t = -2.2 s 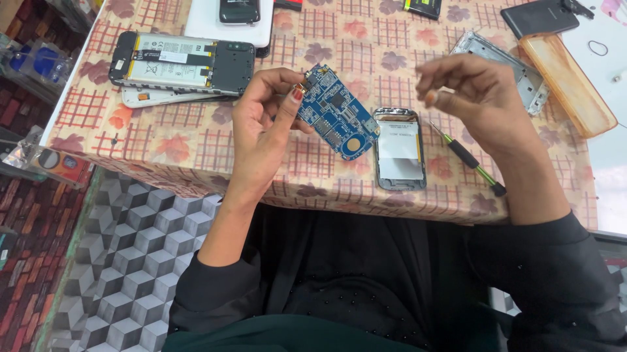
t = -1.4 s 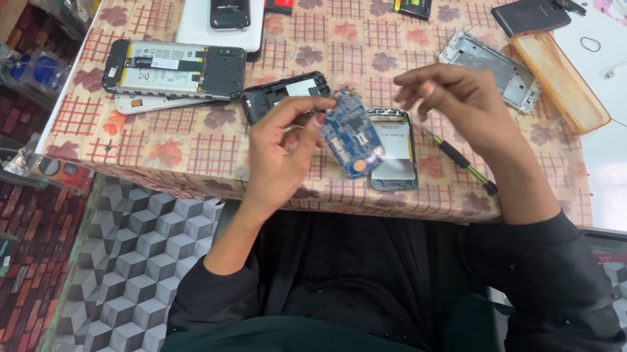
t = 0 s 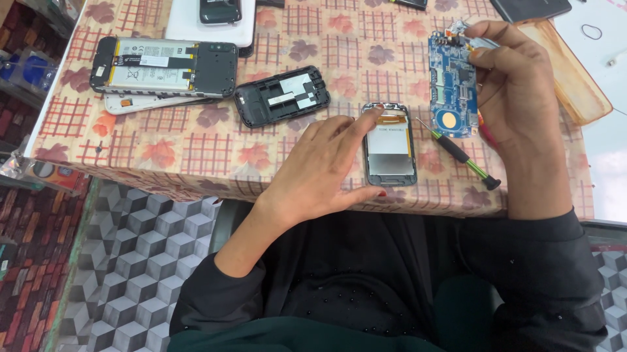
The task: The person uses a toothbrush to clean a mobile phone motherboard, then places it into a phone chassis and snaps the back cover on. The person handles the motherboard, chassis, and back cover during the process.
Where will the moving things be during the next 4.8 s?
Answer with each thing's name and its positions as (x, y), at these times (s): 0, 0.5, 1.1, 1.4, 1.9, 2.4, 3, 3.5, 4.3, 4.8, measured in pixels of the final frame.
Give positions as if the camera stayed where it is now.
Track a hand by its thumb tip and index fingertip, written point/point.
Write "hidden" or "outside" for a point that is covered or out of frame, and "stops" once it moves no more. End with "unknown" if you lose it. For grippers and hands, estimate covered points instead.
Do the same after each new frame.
blue phone motherboard: (454, 84) (439, 90) (411, 124) (393, 144) (375, 152) (374, 151) (376, 147) (380, 145) (387, 130) (397, 122)
small phone chassis with screen: (390, 145) (391, 144) (375, 146) (373, 148) (368, 146) (371, 144) (371, 143) (373, 144) (376, 144) (378, 143)
left hand: (383, 194)/(376, 109) (374, 185)/(373, 142) (364, 183)/(347, 150) (363, 188)/(346, 121) (361, 194)/(354, 115) (361, 194)/(356, 113) (360, 190)/(355, 127) (361, 185)/(353, 139) (359, 172)/(355, 136) (357, 174)/(356, 135)
right hand: (480, 58)/(472, 34) (467, 55)/(453, 38) (415, 90)/(401, 75) (393, 136)/(368, 145) (391, 167)/(375, 132) (388, 198)/(376, 160) (392, 195)/(377, 153) (395, 195)/(383, 147) (410, 159)/(411, 142) (426, 135)/(440, 139)

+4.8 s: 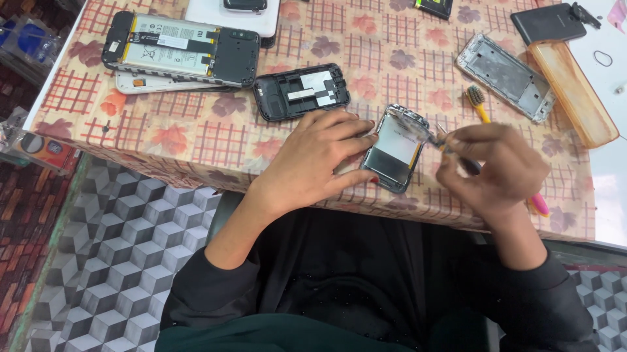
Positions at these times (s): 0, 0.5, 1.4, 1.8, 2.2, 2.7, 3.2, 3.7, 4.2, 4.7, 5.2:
blue phone motherboard: (415, 129) (399, 144) (395, 145) (397, 145) (398, 146) (400, 145) (396, 148) stops
black phone back cover: (302, 92) (302, 92) (302, 92) (302, 92) (302, 92) (302, 92) (301, 90) (331, 108) (323, 96) stops
left hand: (372, 178)/(373, 138) (370, 187)/(371, 139) (375, 189)/(378, 135) (372, 168)/(376, 144) (372, 170)/(375, 148) (371, 175)/(375, 152) (285, 128)/(280, 113) (306, 99)/(295, 93) (295, 87)/(285, 85) stops
right hand: (445, 144)/(460, 149) (405, 175)/(416, 173) (397, 184)/(405, 179) (409, 185)/(405, 177) (403, 187)/(407, 184) (396, 190)/(406, 181) (509, 149)/(496, 135) (443, 140)/(447, 112) (449, 145)/(421, 91) (444, 145)/(424, 92) (445, 144)/(427, 90)

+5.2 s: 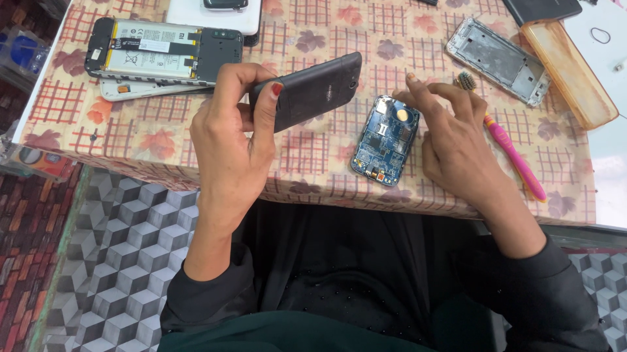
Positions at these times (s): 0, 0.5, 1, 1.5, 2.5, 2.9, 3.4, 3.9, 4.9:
black phone back cover: (308, 92) (309, 95) (314, 97) (313, 98) (312, 103) (316, 107) (340, 114) (400, 146) (375, 95)
left hand: (276, 83)/(267, 83) (282, 87)/(271, 85) (288, 88)/(276, 89) (288, 88)/(276, 89) (293, 88)/(281, 86) (296, 103)/(284, 99) (311, 125)/(297, 119) (361, 141)/(347, 116) (332, 109)/(313, 86)
right hand: (435, 134)/(413, 79) (435, 133)/(409, 80) (434, 134)/(406, 78) (436, 134)/(415, 75) (435, 137)/(404, 100) (435, 136)/(402, 101) (435, 135)/(403, 102) (403, 151)/(405, 105) (434, 134)/(409, 103)

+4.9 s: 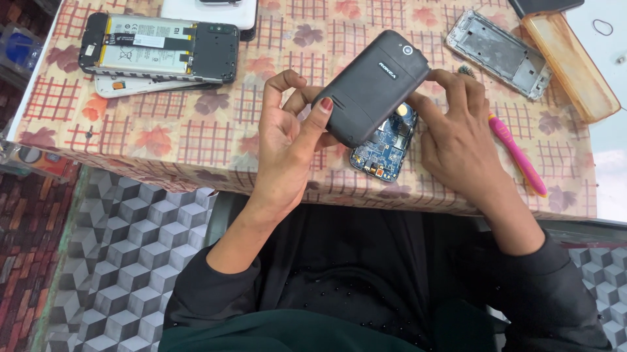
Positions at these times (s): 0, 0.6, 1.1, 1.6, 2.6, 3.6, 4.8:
black phone back cover: (372, 89) (373, 87) (405, 114) (400, 125) (388, 132) (386, 130) (389, 125)
left hand: (328, 104)/(308, 81) (330, 107)/(321, 107) (378, 154)/(382, 112) (377, 172)/(379, 119) (364, 177)/(376, 139) (366, 172)/(374, 132) (375, 168)/(355, 111)
right hand: (432, 129)/(407, 97) (440, 122)/(429, 79) (452, 106)/(433, 83) (448, 113)/(427, 93) (383, 179)/(393, 109) (382, 185)/(392, 98) (392, 188)/(389, 107)

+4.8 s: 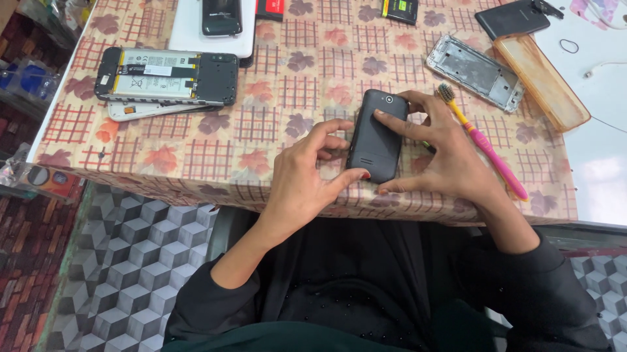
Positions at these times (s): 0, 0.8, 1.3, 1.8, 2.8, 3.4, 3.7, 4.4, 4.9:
black phone back cover: (378, 136) (367, 140) (370, 134) (363, 132) (364, 131) (380, 126) (375, 126) (401, 105) (372, 116)
left hand: (367, 175)/(348, 124) (366, 167)/(341, 107) (356, 153)/(338, 96) (345, 150)/(347, 127) (322, 120)/(322, 106) (324, 119)/(317, 105) (321, 117)/(309, 109) (314, 118)/(299, 104) (313, 122)/(301, 109)
right hand: (384, 195)/(378, 120) (385, 191)/(361, 112) (388, 189)/(368, 106) (380, 176)/(376, 102) (388, 139)/(408, 45) (425, 82)/(440, 36) (382, 170)/(374, 93) (394, 141)/(392, 74) (369, 153)/(375, 82)

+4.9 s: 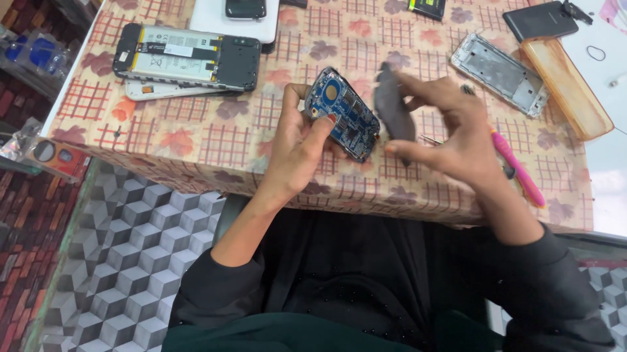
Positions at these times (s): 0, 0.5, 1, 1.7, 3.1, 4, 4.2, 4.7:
blue phone motherboard: (342, 114) (341, 112) (344, 112) (329, 96) hidden hidden hidden hidden
small phone chassis with screen: (342, 115) (340, 112) (343, 113) (327, 98) (322, 103) (315, 128) (313, 126) (306, 123)
black phone back cover: (394, 112) (374, 112) (380, 110) (359, 115) (347, 116) (349, 130) (346, 129) (340, 128)
left hand: (332, 116)/(320, 102) (325, 105)/(319, 96) (337, 113)/(320, 97) (337, 125)/(327, 103) (340, 121)/(327, 122) (354, 131)/(353, 91) (351, 127)/(350, 89) (344, 122)/(340, 88)
right hand: (387, 150)/(399, 77) (371, 137)/(376, 79) (375, 129)/(381, 75) (350, 152)/(367, 79) (346, 160)/(362, 90) (368, 126)/(365, 91) (366, 129)/(351, 98) (373, 123)/(350, 97)

